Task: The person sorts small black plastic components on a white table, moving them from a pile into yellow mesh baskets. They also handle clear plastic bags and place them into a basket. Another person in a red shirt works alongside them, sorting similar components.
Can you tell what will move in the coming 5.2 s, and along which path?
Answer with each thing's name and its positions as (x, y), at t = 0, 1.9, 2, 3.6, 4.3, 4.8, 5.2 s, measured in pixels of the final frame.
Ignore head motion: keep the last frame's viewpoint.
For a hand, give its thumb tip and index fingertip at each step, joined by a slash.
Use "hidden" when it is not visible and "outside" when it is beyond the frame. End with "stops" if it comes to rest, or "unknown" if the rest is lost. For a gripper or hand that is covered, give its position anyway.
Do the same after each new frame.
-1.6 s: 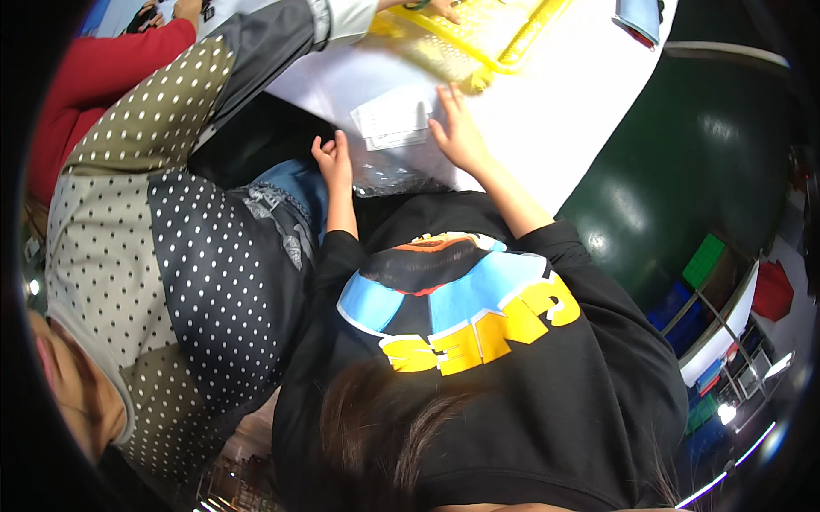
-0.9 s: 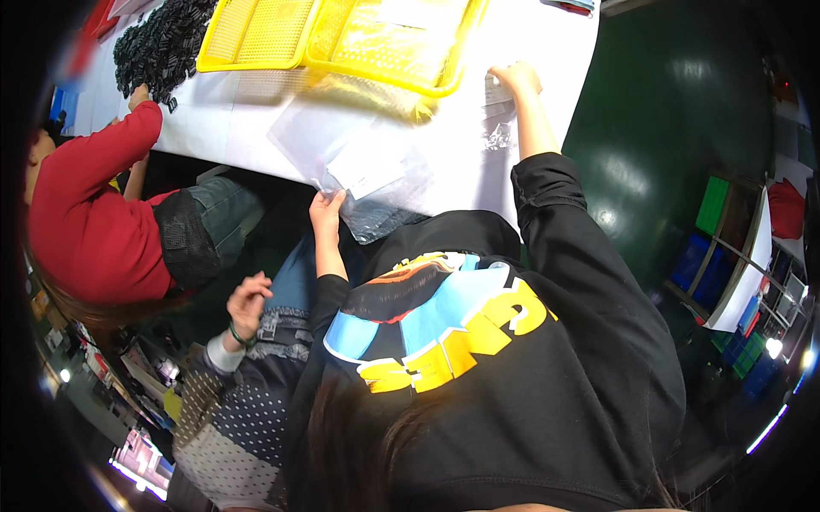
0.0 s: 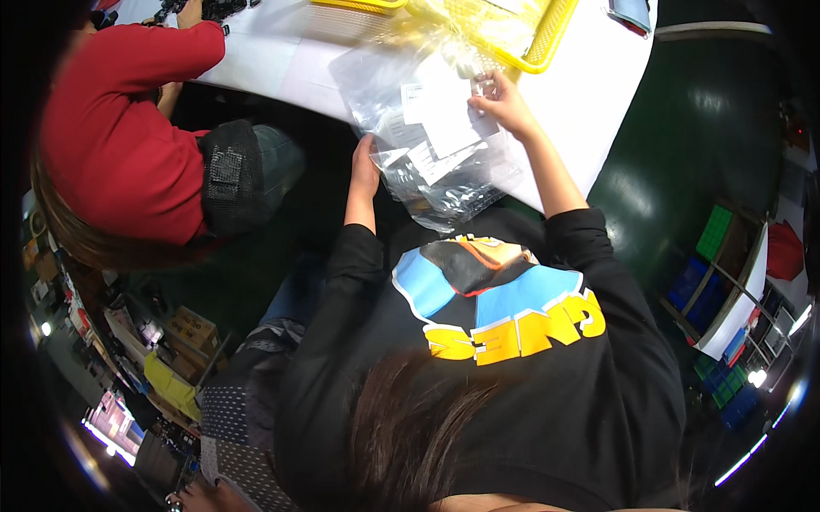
stack of clear plastic bags with labels: (423, 138) (466, 147) (477, 143) (624, 110) (578, 176) (570, 169) (568, 165)
single clear plastic bag with label: (456, 118) (472, 159) (480, 161) hidden hidden hidden hidden
left hand: (366, 133)/(380, 133) (442, 127)/(438, 115) (447, 125)/(441, 111) (628, 14)/(614, 9) (566, 175)/(573, 136) unknown
right hand: (471, 100)/(476, 79) (504, 127)/(504, 116) (516, 127)/(517, 112) (671, 108)/(667, 96) (599, 173)/(620, 172) (602, 165)/(632, 159) (598, 113)/(612, 94)

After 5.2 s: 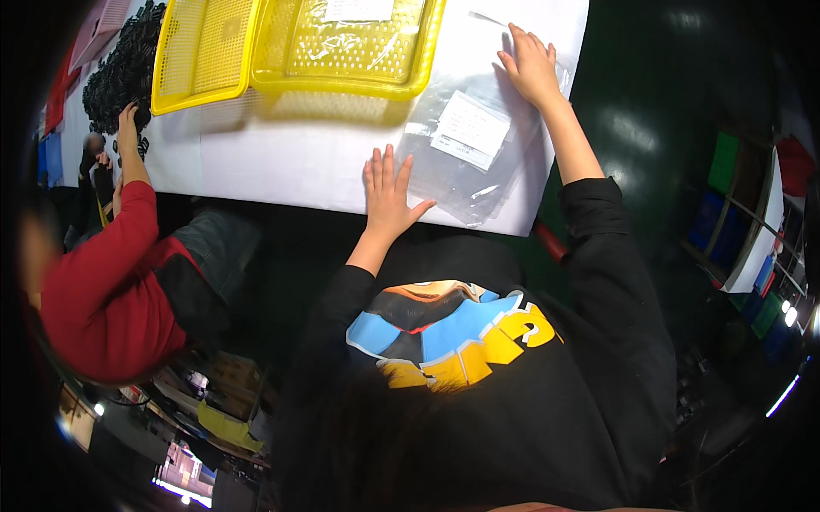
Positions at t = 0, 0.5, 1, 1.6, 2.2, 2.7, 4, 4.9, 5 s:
stack of clear plastic bags with labels: (471, 131) (471, 135) (474, 142) (483, 138) (482, 142) (481, 146) (475, 141) stops
left hand: (432, 202)/(408, 155) (418, 187)/(390, 145) (439, 158)/(425, 115) (470, 118)/(454, 73) (438, 208)/(428, 157) (427, 210)/(417, 159) (413, 166)/(393, 134) (438, 217)/(442, 179) (440, 213)/(445, 177)
right hand: (500, 54)/(513, 25) (513, 53)/(532, 25) (512, 134)/(547, 120) (538, 101)/(576, 93) (489, 38)/(498, 15) (486, 50)/(505, 21) (499, 195)/(540, 170) (515, 61)/(527, 39) (515, 65)/(527, 42)

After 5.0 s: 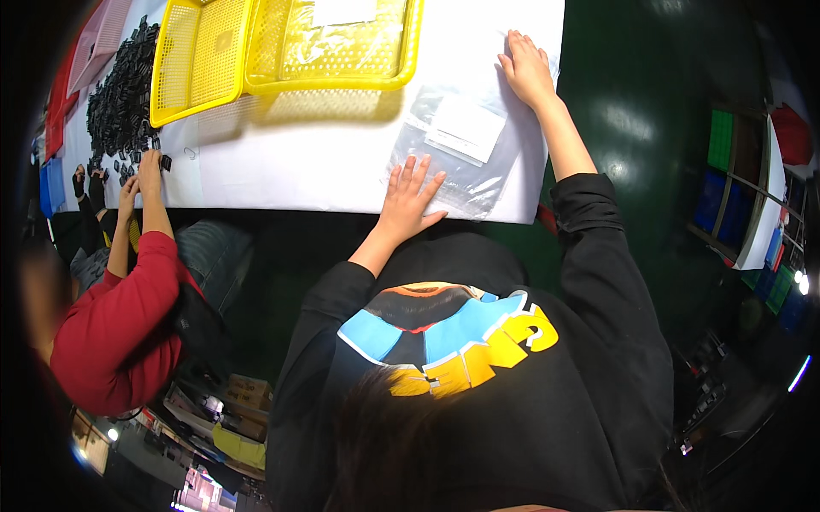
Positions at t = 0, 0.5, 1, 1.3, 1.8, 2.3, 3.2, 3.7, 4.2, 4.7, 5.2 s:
stack of clear plastic bags with labels: (465, 131) (467, 131) (471, 134) (476, 135) (497, 116) outside (358, 10) (351, 8) (359, 10) (365, 16) (353, 25)
left hand: (442, 211)/(443, 172) (442, 211)/(437, 168) (403, 148)/(383, 128) (423, 136)/(407, 129) (426, 161)/(417, 149) (200, 21)/outside (268, 2)/outside outside outside (384, 47)/(387, 5) (292, 75)/(274, 56)
right hand: (501, 56)/(510, 33) (502, 61)/(523, 37) (520, 162)/(536, 162) (507, 153)/(521, 161) (531, 131)/(538, 129) outside outside (402, 5)/(405, 10) (384, 15)/outside outside outside

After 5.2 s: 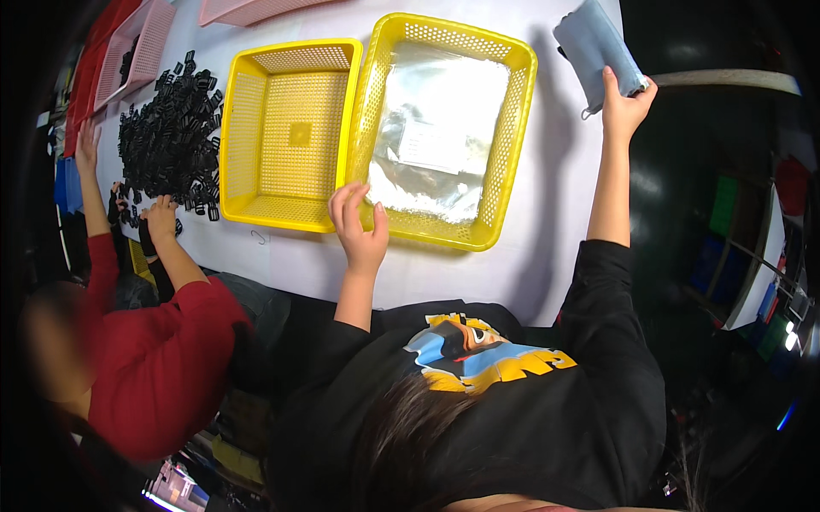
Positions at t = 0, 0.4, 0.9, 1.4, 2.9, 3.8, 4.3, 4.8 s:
blue zip pouch: (598, 54) (432, 91) (434, 73) (574, 132) stops
large yellow mesh basket: (439, 131) (439, 131) (439, 131) (438, 125) (571, 154) stops
left hand: (381, 206)/(367, 186) (371, 237)/(363, 236) (376, 236)/(382, 228) (407, 197)/(407, 190) (435, 359)/(425, 362) (370, 344)/(371, 341) (338, 332)/(337, 336) (325, 324)/(325, 318)
right hand: (601, 69)/(631, 74) (472, 102)/(471, 100) (478, 106)/(458, 78) (531, 232)/(544, 215) (448, 352)/(454, 345) (372, 359)/(380, 351) (375, 322)/(386, 323) (279, 197)/(289, 182)

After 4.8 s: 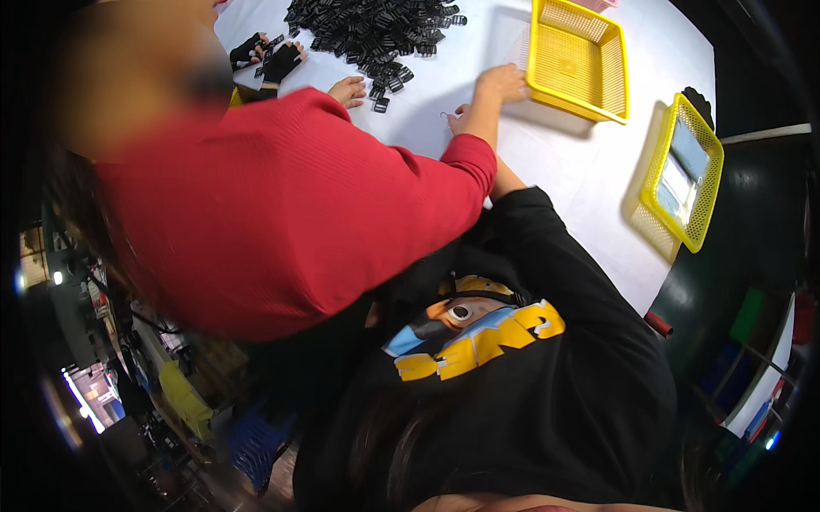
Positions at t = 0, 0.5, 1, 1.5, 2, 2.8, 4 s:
small thin hook: (447, 118) (589, 191) (620, 192) hidden hidden hidden hidden
handful of black plastic buckles: hidden hidden hidden (428, 31) (413, 30) (498, 97) (512, 154)
left hand: (412, 267)/(412, 264) (442, 274)/(443, 268) (510, 202)/(506, 191) (529, 190)/(506, 172) (527, 197)/(508, 180) (522, 187)/(504, 169) (461, 126)/(448, 115)
right hand: (459, 111)/(473, 105) (569, 185)/(571, 185) (551, 170)/(555, 153) (428, 48)/(431, 21) (419, 44)/(403, 27) (514, 108)/(505, 93) (505, 153)/(507, 146)

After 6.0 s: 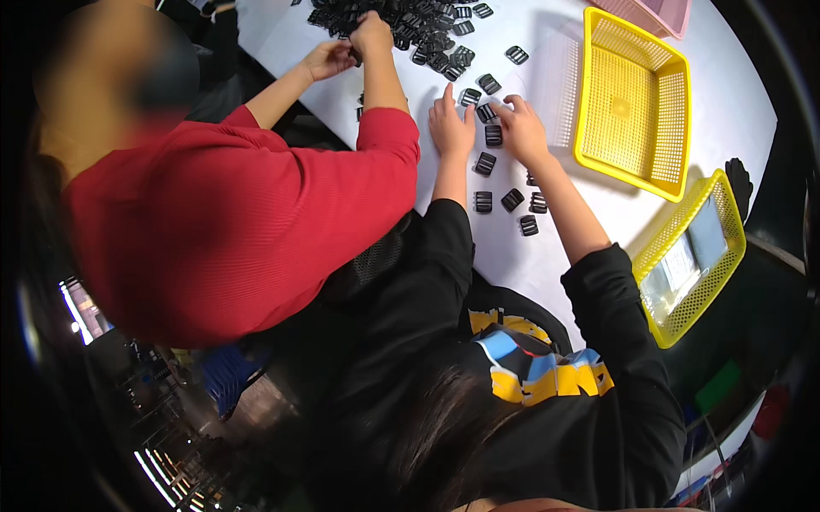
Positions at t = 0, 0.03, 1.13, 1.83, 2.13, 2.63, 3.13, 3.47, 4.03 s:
black plastic buckle: hidden hidden hidden hidden (436, 72) (445, 84) (450, 120) (451, 120) hidden
black plastic buckle: hidden hidden hidden hidden (455, 67) (513, 139) (514, 188) (514, 188) hidden
black plastic buckle: hidden hidden hidden hidden hidden (504, 99) (506, 99) (491, 143) hidden
left hand: (470, 109)/(451, 86) (470, 108)/(453, 88) (462, 105)/(448, 109) (452, 92)/(446, 95) (449, 90)/(435, 72) (446, 86)/(438, 90) (435, 109)/(428, 99) (462, 87)/(447, 76) (466, 105)/(442, 88)
right hand: (501, 123)/(493, 110) (499, 121)/(490, 109) (514, 70)/(522, 57) (493, 100)/(501, 67) (461, 79)/(456, 58) (516, 144)/(518, 138) (510, 100)/(519, 98) (498, 150)/(496, 143) (502, 188)/(500, 156)

